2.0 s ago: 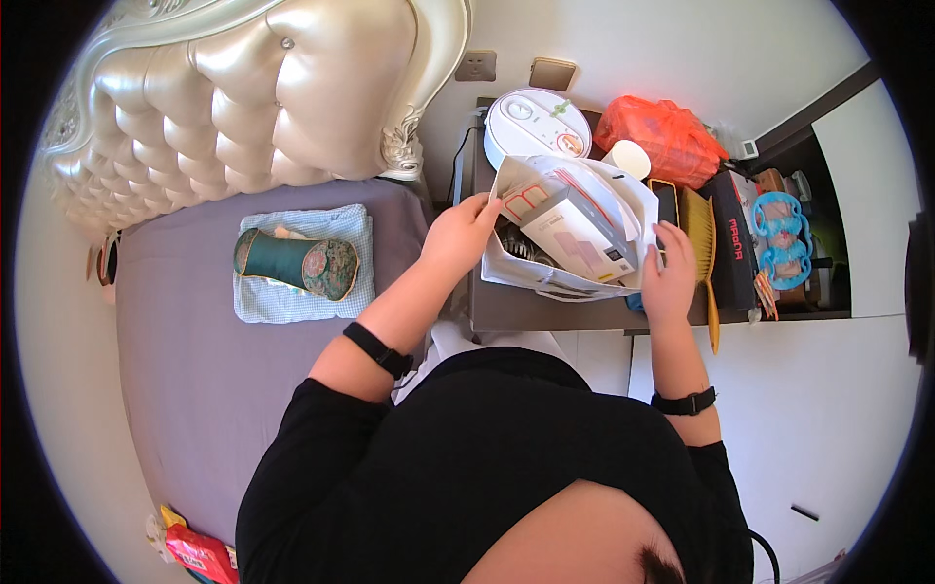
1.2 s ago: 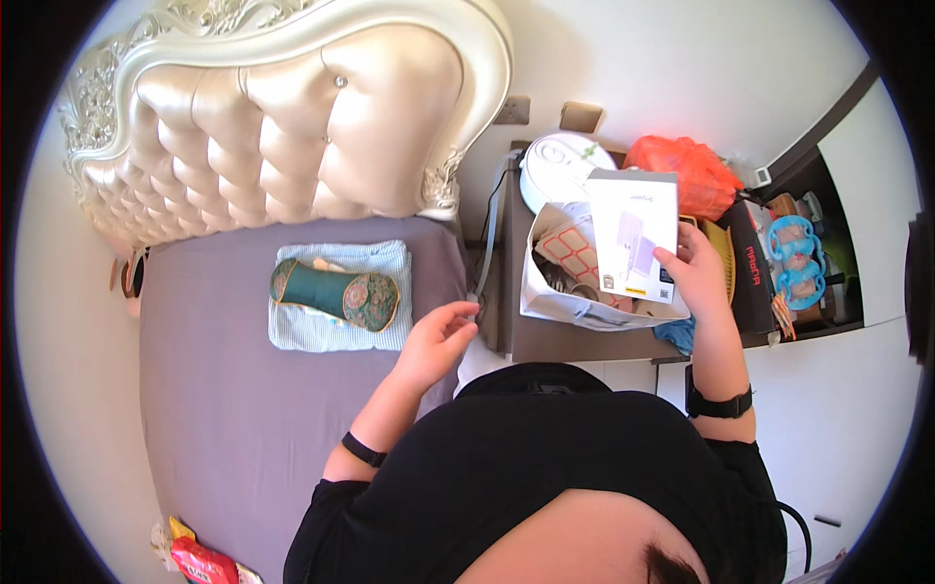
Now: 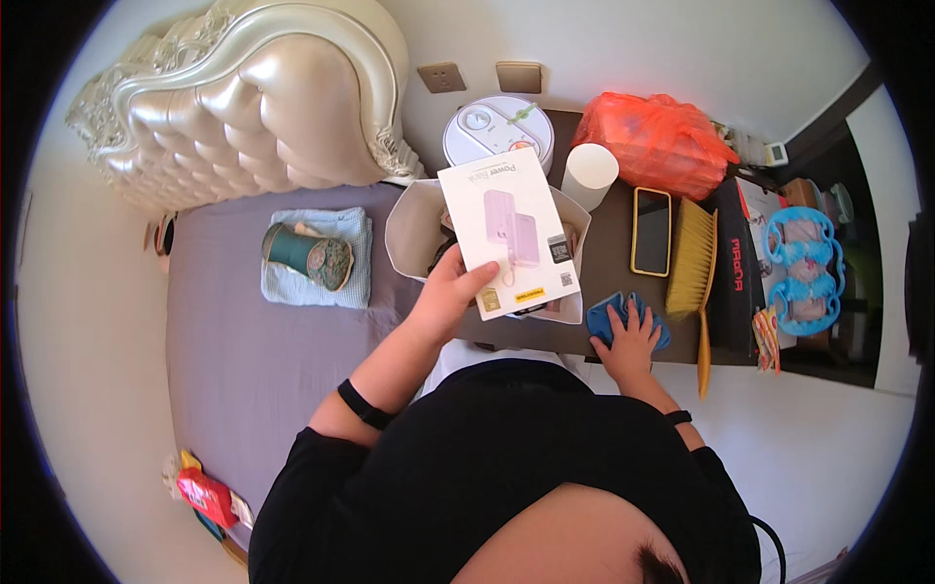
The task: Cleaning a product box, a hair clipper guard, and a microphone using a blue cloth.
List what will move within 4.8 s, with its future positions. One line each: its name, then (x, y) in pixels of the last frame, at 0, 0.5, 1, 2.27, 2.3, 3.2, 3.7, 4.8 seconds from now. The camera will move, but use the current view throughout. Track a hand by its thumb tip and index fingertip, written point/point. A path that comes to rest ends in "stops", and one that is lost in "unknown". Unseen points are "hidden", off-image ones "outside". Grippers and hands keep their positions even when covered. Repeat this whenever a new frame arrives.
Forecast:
white power bank box: (508, 234) (502, 224) (512, 213) (550, 259) (551, 260) (661, 284) (749, 259) (687, 351)
blue cloth: (625, 320) (630, 336) (651, 312) (536, 240) (538, 247) (671, 453) (749, 475) (727, 518)
left hand: (495, 264)/(495, 247) (485, 258)/(486, 239) (500, 250)/(498, 229) (528, 275)/(534, 251) (527, 277)/(535, 253) (597, 388)/(622, 284) (687, 381)/(694, 284) (620, 410)/(657, 373)
right hand: (600, 341)/(613, 308) (631, 359)/(627, 330) (671, 307)/(671, 278) (572, 255)/(560, 218) (576, 257)/(567, 220) (659, 365)/(658, 332) (695, 382)/(718, 354) (706, 390)/(722, 370)

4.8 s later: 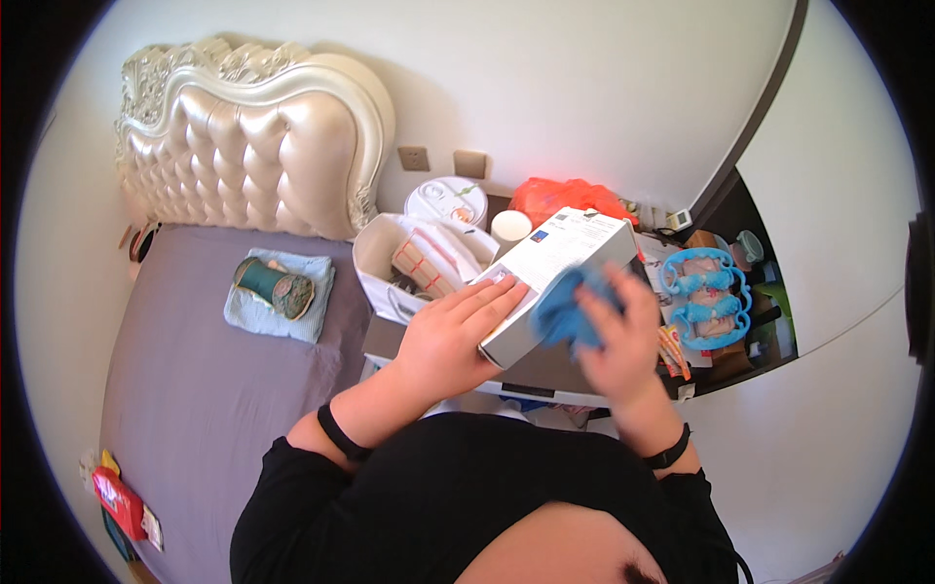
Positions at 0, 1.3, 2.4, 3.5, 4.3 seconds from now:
white power bank box: (548, 277) (367, 396) (558, 441) (500, 426) (431, 370)
blue cloth: (574, 307) (448, 458) (639, 451) (585, 386) (493, 315)
left hand: (508, 341)/(523, 285) (339, 429)/(315, 400) (519, 454)/(523, 428) (454, 415)/(497, 412) (395, 349)/(434, 341)
right hand: (585, 334)/(579, 289) (449, 483)/(454, 434) (631, 465)/(645, 429) (601, 403)/(607, 362) (497, 345)/(494, 300)

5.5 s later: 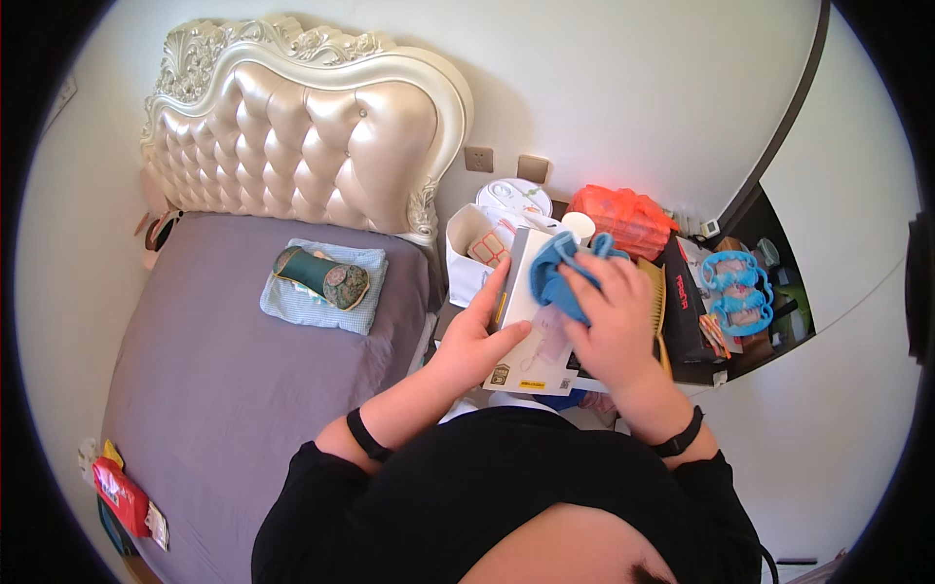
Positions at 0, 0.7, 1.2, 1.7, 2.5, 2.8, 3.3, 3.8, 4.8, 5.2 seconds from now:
white power bank box: (535, 315) (516, 333) (498, 304) (543, 296) (679, 369) (680, 358) (671, 383) (650, 379) (617, 410) (599, 406)
blue cloth: (565, 273) (551, 282) (512, 368) (551, 373) (732, 369) (724, 398) (728, 386) (683, 420) (659, 442) (658, 358)
left hand: (527, 333)/(510, 270) (503, 342)/(485, 283) (469, 325)/(434, 277) (516, 322)/(482, 274) (679, 360)/(664, 343) (674, 361)/(664, 344) (666, 383)/(664, 369) (643, 391)/(629, 373) (590, 447)/(613, 420) (580, 432)/(601, 420)
right hand: (572, 317)/(570, 272) (564, 319)/(555, 279) (537, 387)/(511, 369) (575, 390)/(556, 368) (736, 386)/(748, 358) (729, 412)/(732, 396) (729, 403)/(737, 381) (692, 434)/(687, 424) (663, 454)/(662, 442) (659, 371)/(651, 359)

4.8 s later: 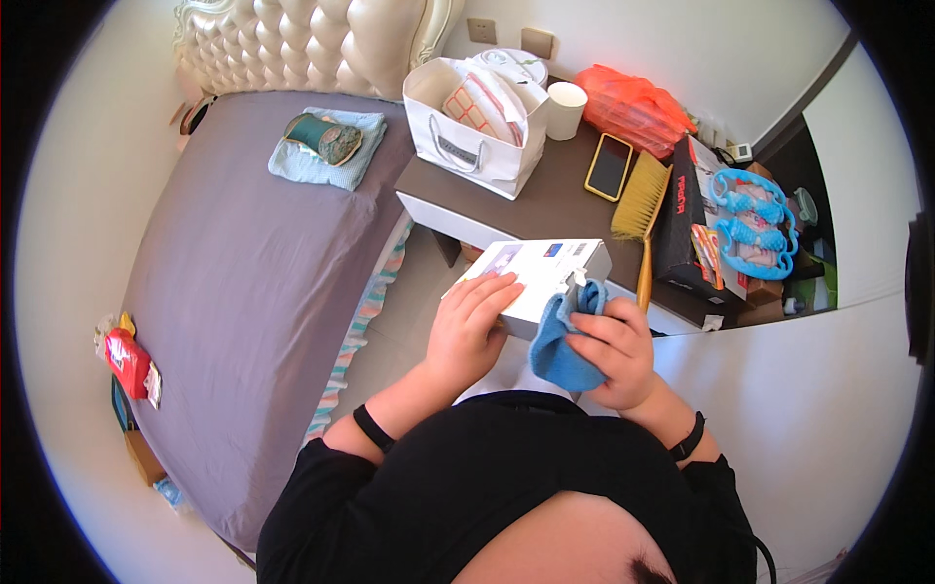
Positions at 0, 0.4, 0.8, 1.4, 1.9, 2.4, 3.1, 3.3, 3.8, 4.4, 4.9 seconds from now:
white power bank box: (532, 282) (500, 264) (454, 209) (454, 149) (447, 104) (421, 129) (404, 134) (412, 141) (402, 147) (387, 145) (384, 167)
blue cloth: (567, 337) (611, 241) (523, 241) (531, 175) (431, 150) (448, 71) (458, 83) (454, 84) (422, 117) (410, 217) (504, 154)
left hand: (493, 320)/(518, 289) (476, 293)/(494, 279) (420, 217)/(428, 200) (418, 184)/(422, 136) (401, 147)/(401, 107) (392, 154)/(397, 112) (380, 178)/(375, 127) (381, 191)/(376, 138) (369, 191)/(365, 148) (354, 181)/(355, 152) (356, 192)/(355, 172)
right hand: (575, 360)/(566, 336) (608, 257)/(603, 240) (510, 232)/(506, 202) (511, 167)/(535, 146) (436, 189)/(424, 157) (443, 127)/(434, 80) (450, 134)/(437, 91) (441, 111)/(447, 67) (426, 151)/(415, 111) (436, 244)/(407, 196) (481, 178)/(499, 145)

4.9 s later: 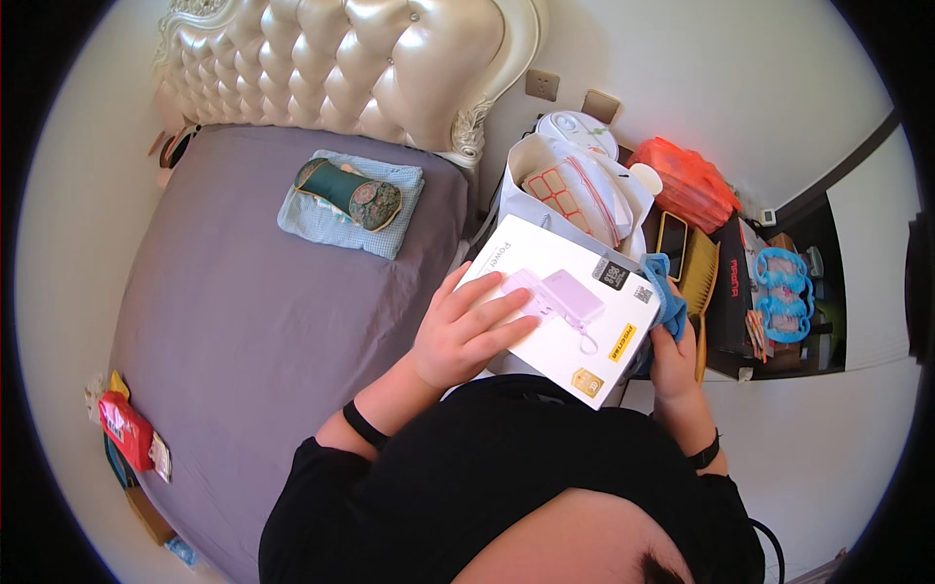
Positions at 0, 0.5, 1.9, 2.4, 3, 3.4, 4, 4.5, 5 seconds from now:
white power bank box: (557, 310) (586, 302) (611, 197) (627, 191) (656, 221) (649, 161) (661, 191) (594, 174) (499, 167)
blue cloth: (665, 296) (671, 294) (679, 233) (690, 145) (725, 181) (699, 260) (702, 188) (636, 172) (584, 181)
left hand: (510, 329)/(526, 318) (536, 318)/(559, 307) (556, 215)/(579, 178) (604, 190)/(604, 195) (632, 220)/(635, 229) (641, 192)/(629, 179) (650, 244)/(621, 190) (584, 239)/(563, 169) (503, 204)/(493, 125)
right hand: (650, 323)/(651, 279) (666, 312)/(651, 286) (679, 239)/(670, 221) (692, 177)/(696, 137) (711, 219)/(720, 180) (698, 297)/(704, 255) (694, 220)/(710, 180) (635, 193)/(635, 162) (590, 215)/(582, 159)

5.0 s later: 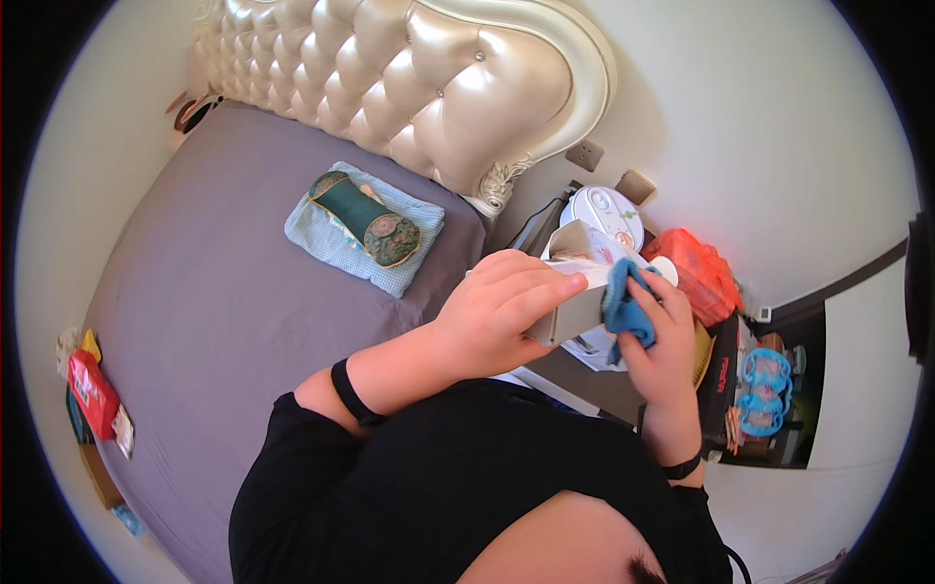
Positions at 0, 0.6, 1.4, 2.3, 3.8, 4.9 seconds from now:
white power bank box: (570, 301) (575, 291) (535, 255) (473, 307) (679, 343) (673, 286)
blue cloth: (627, 302) (630, 311) (603, 331) (655, 408) (647, 385) (647, 385)
left hand: (558, 326)/(585, 269) (545, 318)/(589, 241) (501, 271)/(527, 244) (492, 319)/(466, 286) (579, 352)/(580, 329) (499, 334)/(502, 315)
right hand: (624, 335)/(633, 285) (617, 335)/(640, 288) (577, 348)/(597, 310) (662, 397)/(669, 395) (683, 368)/(686, 360) (621, 311)/(613, 282)

